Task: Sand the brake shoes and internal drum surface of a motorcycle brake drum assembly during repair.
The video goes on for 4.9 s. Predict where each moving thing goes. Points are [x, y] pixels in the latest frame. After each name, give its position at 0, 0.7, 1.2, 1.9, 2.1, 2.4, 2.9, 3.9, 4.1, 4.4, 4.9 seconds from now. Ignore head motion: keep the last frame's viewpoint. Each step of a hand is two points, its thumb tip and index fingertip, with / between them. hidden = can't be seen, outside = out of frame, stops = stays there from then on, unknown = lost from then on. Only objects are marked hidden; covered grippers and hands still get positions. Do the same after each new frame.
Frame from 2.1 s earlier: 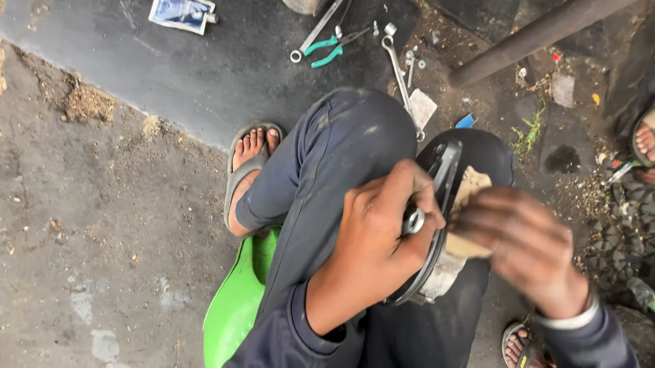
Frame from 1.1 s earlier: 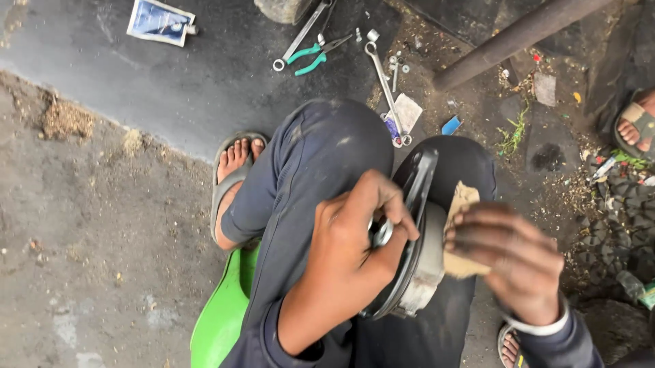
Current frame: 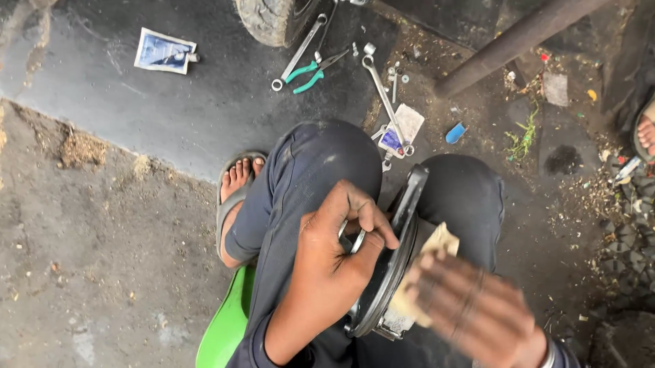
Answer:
black motorcycle brake plate with brake shoes: [393, 264] [396, 260] [393, 265] [389, 268] [391, 272] [390, 271] [392, 282] [387, 251] [378, 250] [387, 253] [391, 269]
tan piece of sandpaper: [425, 274] [417, 285] [435, 241] [420, 263] [413, 286] [407, 291] [421, 279] [418, 250] [406, 288] [408, 256] [406, 258]
left hand: [375, 228]/[362, 224] [374, 226]/[361, 225] [373, 229]/[363, 227] [373, 228]/[363, 225] [375, 226]/[365, 224] [372, 225]/[364, 224] [374, 230]/[366, 229] [376, 225]/[370, 222] [374, 227]/[368, 222] [382, 236]/[374, 235] [386, 252]/[379, 247]
right hand: [426, 303]/[413, 281] [420, 315]/[414, 301] [443, 290]/[434, 269] [423, 298]/[411, 273] [423, 315]/[408, 292] [414, 320]/[411, 300] [409, 307]/[406, 290] [419, 264]/[407, 239] [423, 301]/[408, 264] [433, 303]/[421, 240] [435, 277]/[425, 221]

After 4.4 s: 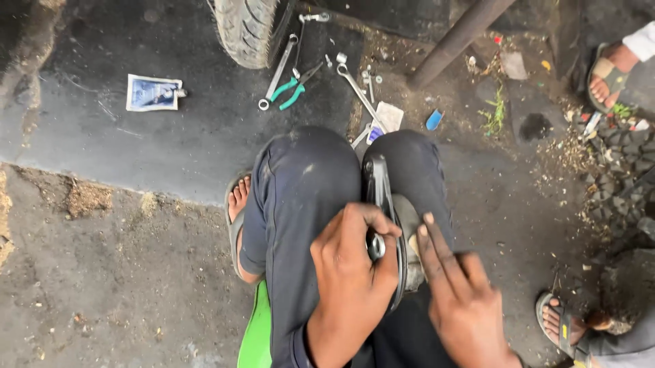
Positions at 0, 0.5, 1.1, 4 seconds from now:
black motorcycle brake plate with brake shoes: [395, 243] [401, 257] [410, 277] [409, 281]
tan piece of sandpaper: [414, 245] [413, 247] [423, 267] [416, 267]
left hand: [387, 229]/[380, 230] [394, 243]/[387, 239] [396, 256]/[394, 251] [413, 304]/[412, 295]
right hand: [446, 283]/[423, 228] [443, 259]/[422, 211] [452, 285]/[435, 230] [433, 292]/[411, 253]

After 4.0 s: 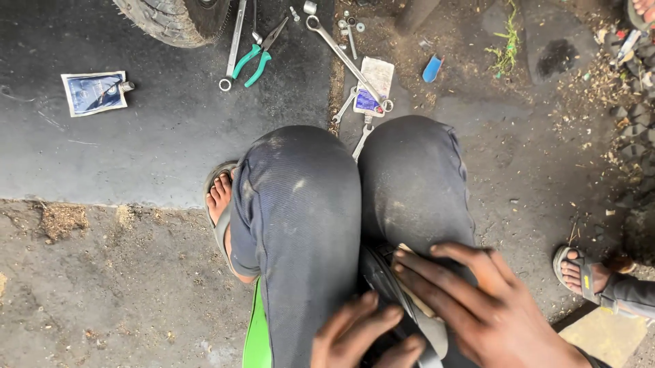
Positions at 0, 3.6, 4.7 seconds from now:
black motorcycle brake plate with brake shoes: [406, 312] [393, 325] [393, 339]
tan piece of sandpaper: [414, 286] [404, 337] [416, 362]
left hand: [413, 342]/[411, 335] [382, 354]/[376, 344] outside/[375, 337]
right hand: [438, 315]/[408, 270] [401, 352]/[394, 301] [429, 342]/[394, 291]

